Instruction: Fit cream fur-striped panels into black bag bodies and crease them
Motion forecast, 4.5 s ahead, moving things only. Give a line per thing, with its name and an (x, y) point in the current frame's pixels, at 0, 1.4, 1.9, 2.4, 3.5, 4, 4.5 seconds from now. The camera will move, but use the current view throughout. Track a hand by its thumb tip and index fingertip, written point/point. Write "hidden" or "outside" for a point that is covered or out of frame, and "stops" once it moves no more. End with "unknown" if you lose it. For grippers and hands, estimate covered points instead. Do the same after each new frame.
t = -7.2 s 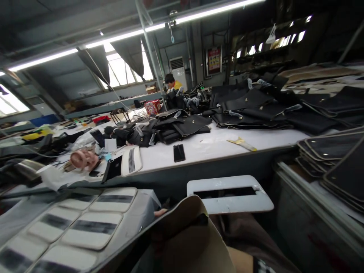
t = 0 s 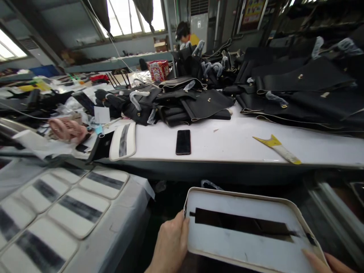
black bag body with cream lining: (247, 234) (210, 200) (210, 200) (210, 200) (210, 200) (236, 242) (240, 246)
cream panel with dark stripe: (123, 141) (122, 140) (106, 164) (118, 257) (274, 254) (314, 253) (266, 262)
left hand: (187, 218)/(191, 222) (115, 144)/(115, 147) (100, 181)/(103, 182) outside/(138, 214) (152, 223)/(160, 213) (181, 212)/(187, 211) (187, 208)/(193, 206)

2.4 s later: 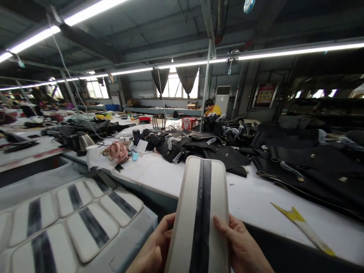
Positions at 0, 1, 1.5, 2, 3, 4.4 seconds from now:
black bag body with cream lining: (222, 268) (222, 268) outside outside outside outside
cream panel with dark stripe: (201, 220) (269, 270) outside outside outside outside
left hand: (167, 248)/(184, 225) (180, 247)/(182, 245) (191, 265)/(195, 270) (199, 262)/(203, 266) (198, 250)/(209, 262) (204, 257)/(200, 264)

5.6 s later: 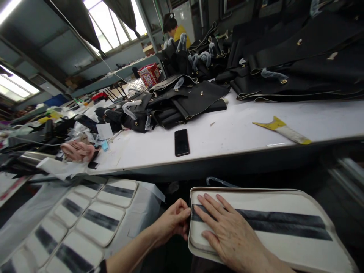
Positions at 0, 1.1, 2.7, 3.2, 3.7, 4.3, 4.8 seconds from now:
black bag body with cream lining: (262, 235) (255, 234) hidden hidden hidden (260, 209) (257, 207)
cream panel with dark stripe: (262, 224) (259, 224) (260, 212) (267, 213) (272, 212) (269, 210) (262, 211)
left hand: (190, 209)/(186, 212) (197, 211)/(190, 186) (315, 259)/(323, 227) (308, 255)/(319, 221) (316, 253)/(317, 221) (314, 251)/(318, 218) (321, 257)/(318, 220)
right hand: (208, 230)/(194, 207) (213, 222)/(209, 192) unknown

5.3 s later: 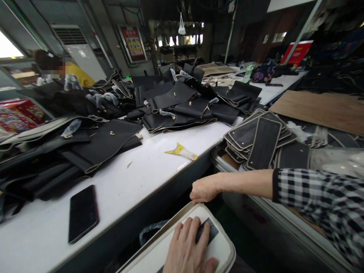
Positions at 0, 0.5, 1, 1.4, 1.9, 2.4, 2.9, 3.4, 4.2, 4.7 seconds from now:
black bag body with cream lining: (177, 247) (174, 252) (166, 264) (165, 267) (163, 266) (161, 272) outside outside outside (207, 238)
cream panel with dark stripe: (179, 252) (174, 258) (165, 269) outside (161, 272) outside outside (174, 268) outside (207, 241)
left hand: (218, 263)/(209, 225) (217, 263)/(209, 225) (218, 263)/(209, 225) (218, 266)/(216, 236) (215, 260)/(213, 241) (211, 259)/(208, 241) (195, 208)/(200, 208) (200, 214)/(206, 216) (204, 238)/(204, 233) (193, 234)/(210, 224)
right hand: (195, 204)/(201, 204) (194, 198)/(202, 202) (226, 245)/(235, 272) (227, 245)/(245, 270) (221, 237)/(221, 237) (221, 238)/(215, 223) (220, 242)/(215, 222) (223, 244)/(214, 223) (211, 227)/(219, 235) (211, 229)/(214, 220)

